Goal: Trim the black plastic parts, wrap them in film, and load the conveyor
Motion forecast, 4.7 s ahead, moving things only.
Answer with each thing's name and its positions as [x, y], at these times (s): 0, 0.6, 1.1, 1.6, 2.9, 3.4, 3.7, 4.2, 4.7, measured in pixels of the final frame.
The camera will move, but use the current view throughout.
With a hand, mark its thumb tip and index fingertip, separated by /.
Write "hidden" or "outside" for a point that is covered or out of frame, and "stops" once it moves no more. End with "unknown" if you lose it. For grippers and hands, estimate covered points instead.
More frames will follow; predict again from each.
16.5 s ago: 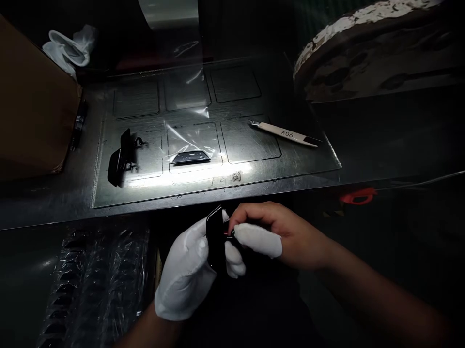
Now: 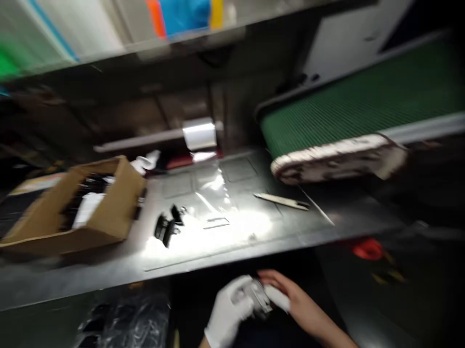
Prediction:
black plastic part: [259, 296] [265, 309] [258, 308] [252, 307] [261, 307] [264, 306] [258, 304] [260, 304] [265, 326]
left hand: [248, 288]/[248, 274] [268, 305]/[266, 288] unknown
right hand: [267, 290]/[257, 280] [278, 315]/[263, 294] unknown

